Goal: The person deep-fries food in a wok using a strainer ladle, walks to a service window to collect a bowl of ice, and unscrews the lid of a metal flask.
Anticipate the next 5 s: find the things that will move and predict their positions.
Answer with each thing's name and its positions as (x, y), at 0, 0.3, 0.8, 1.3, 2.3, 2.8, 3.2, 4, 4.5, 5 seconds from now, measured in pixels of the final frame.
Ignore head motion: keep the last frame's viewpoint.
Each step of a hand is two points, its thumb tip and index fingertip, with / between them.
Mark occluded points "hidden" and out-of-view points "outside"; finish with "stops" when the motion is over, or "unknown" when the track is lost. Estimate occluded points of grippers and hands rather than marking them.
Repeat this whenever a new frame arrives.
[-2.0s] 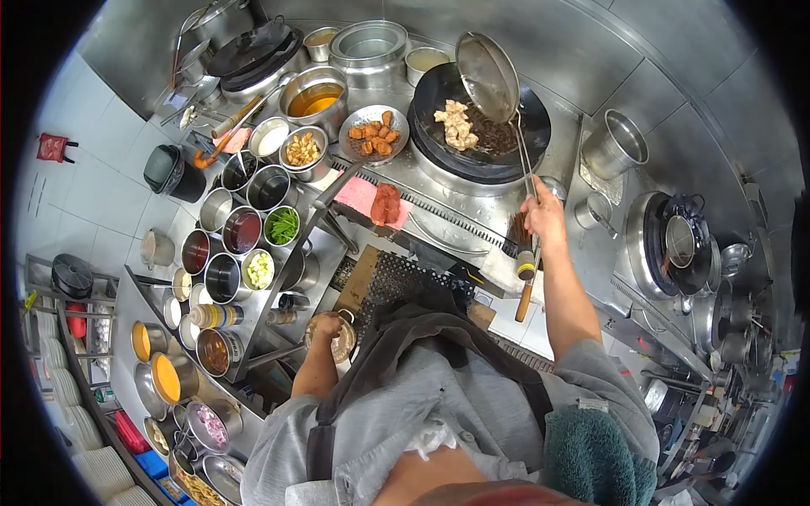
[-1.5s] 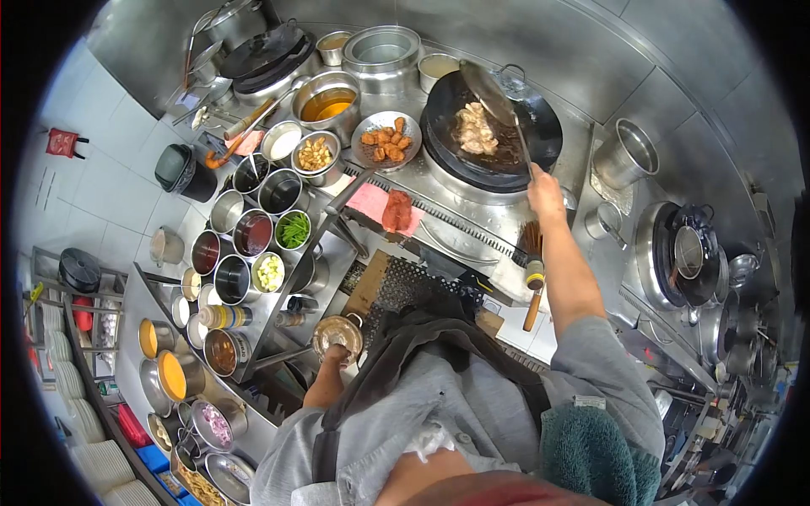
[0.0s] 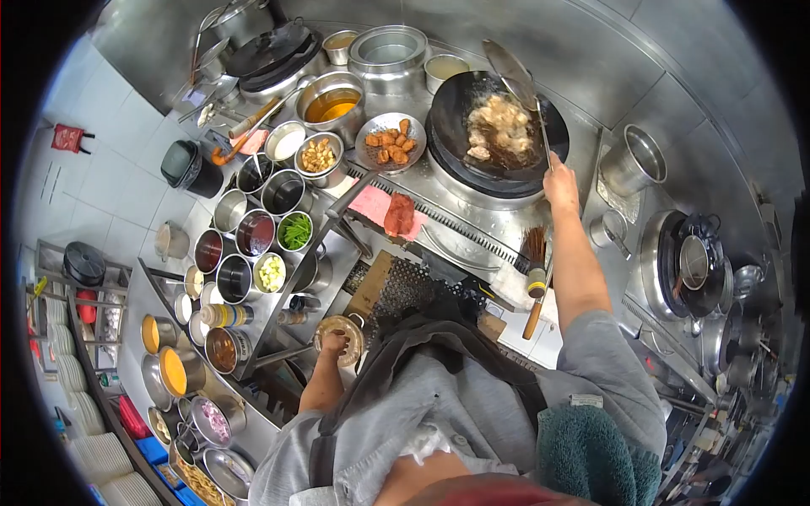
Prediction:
wire mesh strainer with long handle: (514, 78) (493, 118) (498, 110) (559, 108) (506, 108) (483, 115) (533, 113) (498, 108) (565, 105) (504, 119)
left hand: (347, 339)/(345, 332) (352, 353)/(351, 353) (357, 328)/(357, 323) (352, 348)/(351, 347) (357, 347)/(356, 347) (358, 339)/(358, 337) (356, 349)/(357, 347) (356, 352)/(356, 352) (358, 328)/(360, 324) (351, 353)/(350, 356)
right hand: (552, 173)/(550, 154) (533, 205)/(532, 189) (548, 243)/(548, 223) (591, 219)/(591, 201) (536, 210)/(534, 195) (538, 234)/(535, 213) (575, 218)/(573, 199) (521, 201)/(516, 191) (577, 200)/(577, 184) (516, 197)/(512, 194)

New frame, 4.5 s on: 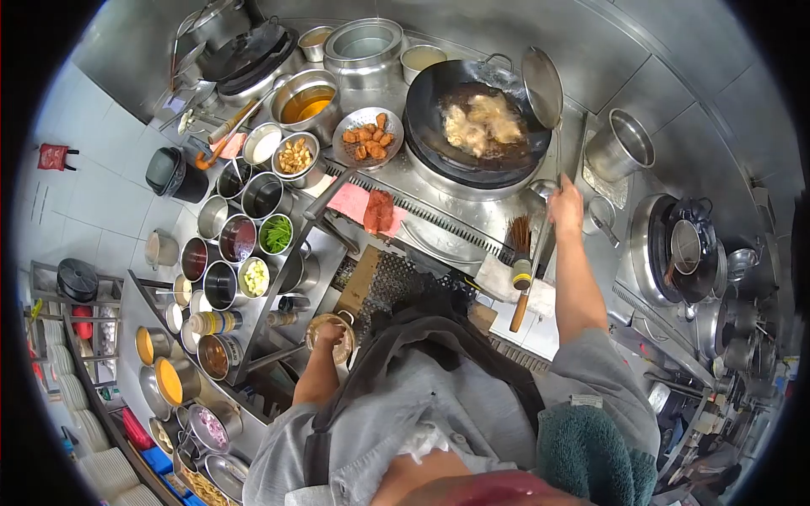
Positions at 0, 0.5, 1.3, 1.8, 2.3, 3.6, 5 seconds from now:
wire mesh strainer with long handle: (543, 91) (479, 109) (462, 87) (484, 121) (537, 103) (541, 96) (453, 117)
left hand: (345, 327)/(347, 322) (340, 352)/(340, 355) (346, 337)/(343, 329) stops
right hand: (559, 190)/(558, 173) (495, 189)/(491, 185) (523, 215)/(518, 192) (555, 224)/(552, 204) (550, 191)/(552, 182) (552, 189)/(557, 174) (524, 225)/(522, 206)

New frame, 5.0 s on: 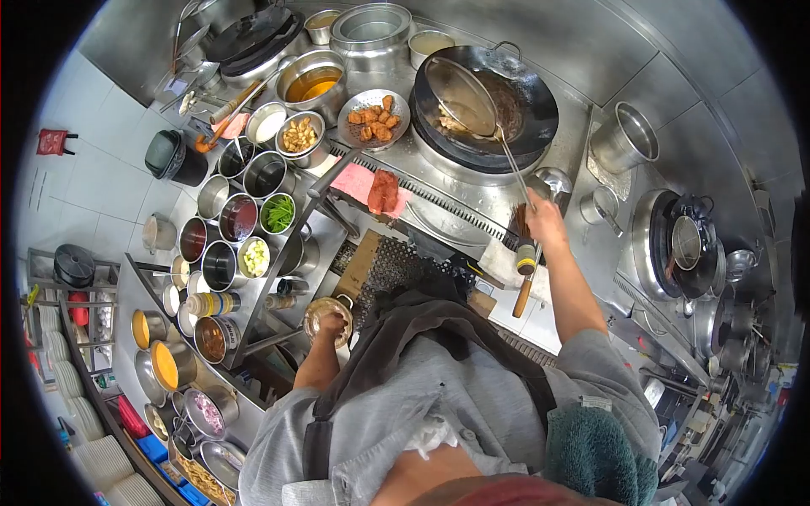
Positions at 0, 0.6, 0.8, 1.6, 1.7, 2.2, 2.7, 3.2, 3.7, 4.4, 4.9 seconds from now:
wire mesh strainer with long handle: (463, 99) (514, 90) (493, 78) (498, 96) (503, 92) (524, 68) (491, 60) (503, 115) (485, 83) (539, 80) (572, 124)
right hand: (532, 208)/(530, 189) (554, 198)/(554, 181) (542, 159)/(539, 147) (510, 174)/(507, 173) (519, 181)/(515, 176) (547, 177)/(547, 164) (534, 163)/(532, 146) (572, 209)/(566, 193) (540, 177)/(537, 159) (543, 157)/(545, 151) (587, 187)/(589, 176)

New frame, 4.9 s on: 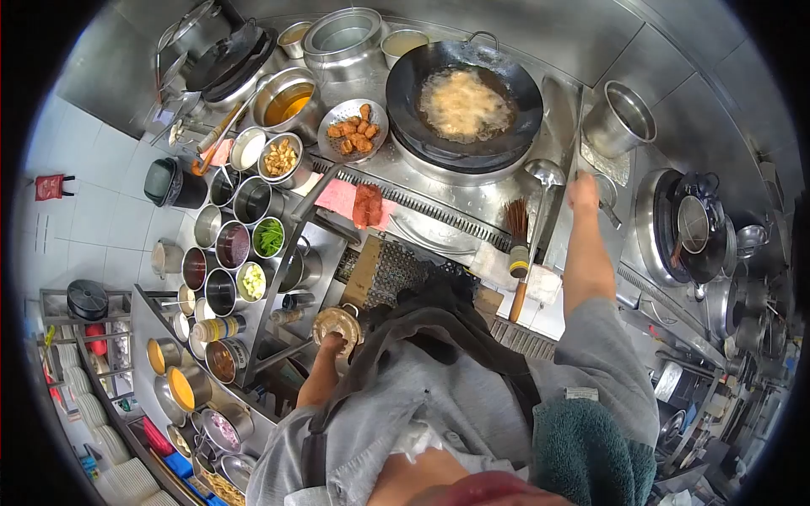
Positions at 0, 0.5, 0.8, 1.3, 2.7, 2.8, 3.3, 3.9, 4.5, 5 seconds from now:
wire mesh strainer with long handle: (558, 111) (477, 81) (476, 108) (474, 95) (469, 108) stops
left hand: (347, 340)/(345, 333) (350, 328)/(346, 322) (346, 335)/(343, 328) (342, 334)/(342, 333) (343, 381)/(341, 380) (339, 375)/(337, 373) (348, 305)/(347, 297) (401, 312)/(398, 307) (394, 326)/(389, 323) (465, 315)/(463, 306)
right hand: (579, 179)/(580, 167) (537, 207)/(531, 190) (553, 209)/(552, 190) (525, 159)/(519, 146) (488, 189)/(498, 169) (492, 201)/(501, 183) (540, 361)/(541, 365) (548, 344)/(548, 344) (541, 338)/(544, 337) (525, 305)/(540, 288)

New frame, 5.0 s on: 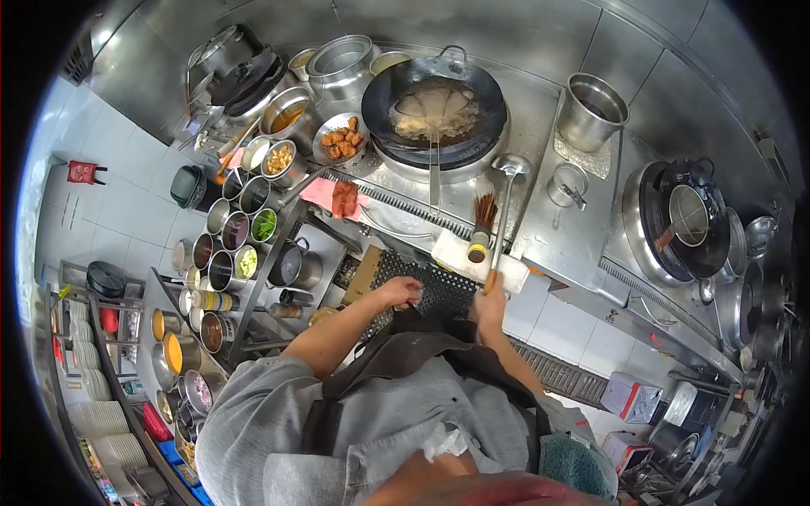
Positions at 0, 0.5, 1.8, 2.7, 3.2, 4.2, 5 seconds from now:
steel ladle with wooden handle: (502, 223) (520, 187) (322, 63) (318, 44) (323, 60) (361, 21) (437, 23)
left hand: (420, 295)/(421, 289) (514, 261)/(520, 259) (316, 76)/(317, 78) (312, 60)/(310, 64) (315, 58)/(312, 58) (355, 25)/(354, 23) (412, 37)/(409, 36)
right hand: (482, 289)/(498, 272) (494, 286)/(495, 279) (462, 317)/(467, 329) (453, 316)/(456, 325) (466, 327)/(469, 333) (484, 354)/(482, 357) (477, 321)/(480, 325)

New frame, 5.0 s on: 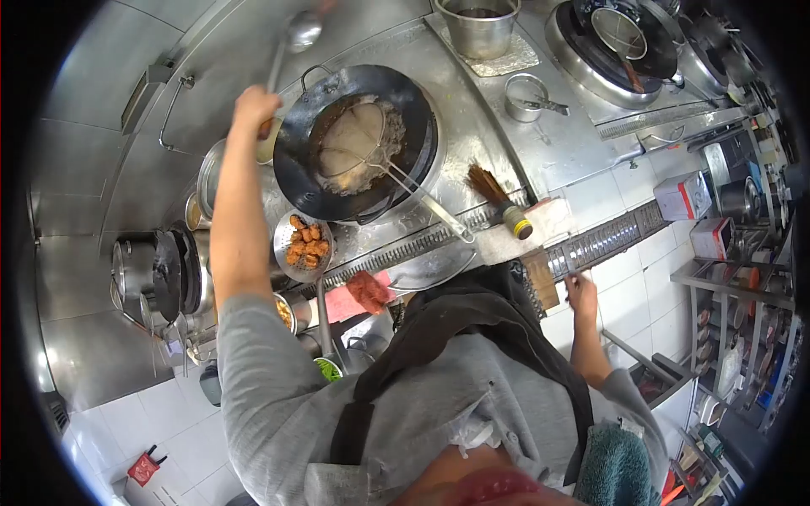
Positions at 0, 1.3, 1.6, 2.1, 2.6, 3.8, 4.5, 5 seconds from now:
steel ladle with wooden handle: (277, 66) (514, 186) stops
left hand: (274, 103)/(269, 105) (474, 385)/(464, 378) (483, 398)/(473, 389) (450, 484)/(444, 489) (470, 484)/(452, 496) (470, 485)/(452, 497) (472, 479)/(454, 493) (415, 389)/(405, 383)
right hand: (567, 278)/(569, 278) (575, 240)/(580, 238) (577, 264)/(582, 259) (527, 356)/(528, 348) unknown

